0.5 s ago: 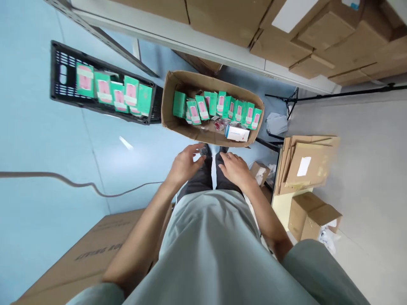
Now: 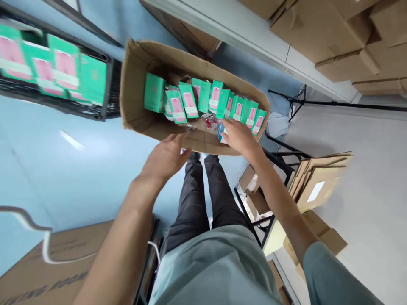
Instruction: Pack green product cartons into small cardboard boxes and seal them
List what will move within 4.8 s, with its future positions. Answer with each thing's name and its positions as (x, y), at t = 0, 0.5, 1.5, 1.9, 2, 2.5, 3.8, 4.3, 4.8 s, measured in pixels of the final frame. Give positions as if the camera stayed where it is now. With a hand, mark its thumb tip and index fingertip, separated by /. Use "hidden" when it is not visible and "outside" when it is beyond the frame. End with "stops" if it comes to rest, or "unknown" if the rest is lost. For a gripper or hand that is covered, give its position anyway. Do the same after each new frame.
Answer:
green product carton: (229, 106) (227, 107) (216, 156) (272, 223) (287, 244) outside outside outside outside
left hand: (191, 150)/(190, 137) (219, 124)/(217, 122) (202, 174)/(199, 172) (245, 221)/(240, 218) (262, 240)/(255, 233) outside outside outside outside
right hand: (222, 133)/(218, 125) (227, 94)/(230, 94) (231, 158)/(232, 144) (295, 249)/(302, 228) (310, 276)/(316, 255) outside outside outside outside

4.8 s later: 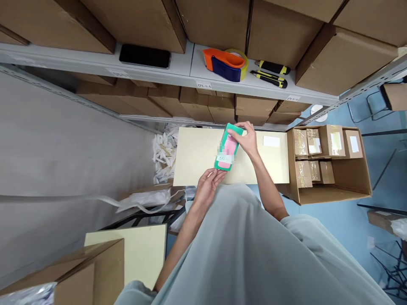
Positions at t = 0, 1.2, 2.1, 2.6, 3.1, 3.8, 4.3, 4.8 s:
green product carton: (228, 147) (238, 160) (231, 158) (227, 163) (225, 161) (223, 161) (227, 169) (223, 164)
left hand: (217, 168)/(215, 171) (233, 180)/(234, 170) (228, 182)/(218, 172) (221, 186)/(217, 173) (227, 183)/(211, 172) (227, 181)/(215, 179) (221, 185)/(219, 173) (226, 182)/(213, 171)
right hand: (226, 127)/(234, 128) (241, 132)/(234, 128) (234, 150)/(242, 131) (232, 150)/(234, 133) (222, 156)/(229, 134) (224, 153)/(232, 134) (227, 159)/(229, 141) (218, 160)/(225, 138)

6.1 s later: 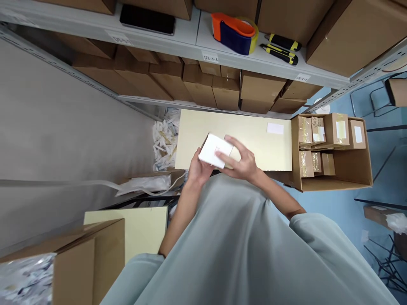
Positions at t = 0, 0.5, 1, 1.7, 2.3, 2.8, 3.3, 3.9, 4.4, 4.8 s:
green product carton: (217, 152) (207, 155) (195, 140) (186, 123) stops
left hand: (201, 144)/(213, 149) (198, 148)/(203, 152) (172, 139)/(172, 141) (185, 140)/(186, 142) (165, 161)/(164, 158) (104, 295)/(104, 293) outside outside outside outside
right hand: (214, 164)/(212, 152) (203, 167)/(198, 156) (205, 123)/(211, 130) (184, 113)/(185, 108) (163, 139)/(170, 131) (118, 258)/(129, 238) outside outside outside outside

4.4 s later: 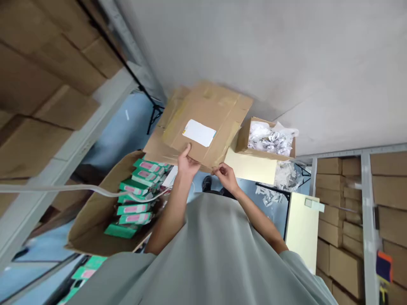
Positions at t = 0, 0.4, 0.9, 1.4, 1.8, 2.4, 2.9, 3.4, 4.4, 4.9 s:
small cardboard box with white label: (207, 125) (272, 116) (322, 202) (326, 246) (325, 248) (321, 248) (319, 252) (321, 250) (332, 257) (335, 259)
left hand: (190, 143)/(193, 143) (255, 148)/(254, 142) (324, 209)/(320, 199) (329, 235)/(326, 228) (329, 233)/(330, 228) (327, 238)/(329, 229) (322, 234)/(322, 231) (326, 234)/(320, 231) (327, 237)/(323, 233) (327, 246)/(321, 243)
right hand: (212, 168)/(216, 172) (305, 186)/(304, 182) (361, 276)/(364, 276) (336, 288)/(333, 287) (327, 282)/(324, 281) (322, 280)/(318, 280) (326, 282)/(323, 288) (324, 276)/(325, 273) (340, 277)/(333, 277) (343, 276)/(333, 273)

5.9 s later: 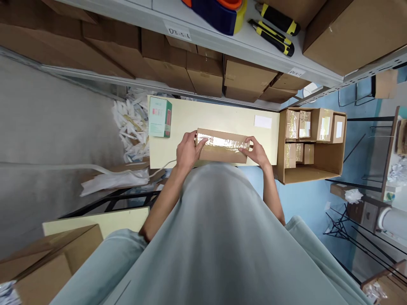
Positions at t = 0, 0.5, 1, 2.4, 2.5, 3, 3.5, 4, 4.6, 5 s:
small cardboard box with white label: (222, 147) (219, 140) (217, 145) (190, 159) stops
orange and blue tape dispenser: (216, 13) (216, 13) (216, 13) outside outside (208, 14) (212, 111) (196, 136) (195, 148) (201, 152)
left hand: (205, 140)/(199, 132) (205, 133)/(201, 127) (206, 146)/(199, 135) (183, 5)/outside (178, 12)/outside (186, 80)/(192, 71) (194, 139)/(193, 136) (133, 139)/(137, 123) (142, 144)/(156, 144) (149, 156)/(163, 158)
right hand: (240, 148)/(246, 144) (238, 137)/(239, 134) (238, 150)/(240, 143) (209, 15)/outside (209, 17)/outside (199, 32)/(208, 22) (189, 131)/(193, 123) (173, 157)/(183, 143) (183, 167)/(193, 156) (188, 171)/(198, 159)

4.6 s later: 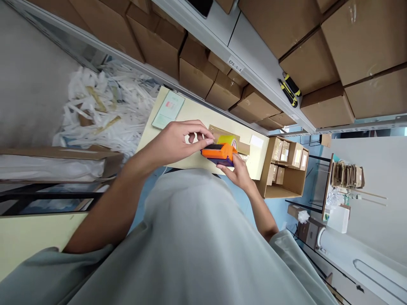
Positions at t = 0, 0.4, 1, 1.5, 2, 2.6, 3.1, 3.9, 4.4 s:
small cardboard box with white label: (229, 142) (229, 142) (229, 142) (229, 142) (229, 142) (227, 133) (253, 136) (253, 148) (249, 149)
orange and blue tape dispenser: (220, 152) (223, 156) (230, 163) (244, 155) (235, 152) (234, 151) (233, 152) (266, 161) (254, 160)
left hand: (213, 140)/(212, 141) (216, 149)/(215, 153) (216, 150)/(216, 152) (206, 146)/(206, 147) (202, 143)/(203, 144) (205, 144)/(201, 141) (212, 143)/(211, 143) (210, 143)/(205, 143) (206, 145)/(204, 143)
right hand: (216, 165)/(218, 158) (211, 170)/(217, 161) (232, 172)/(238, 171) (247, 160)/(250, 160) (235, 158)/(242, 156) (232, 158)/(242, 154) (233, 156)/(243, 155) (271, 166)/(272, 165) (257, 165)/(260, 165)

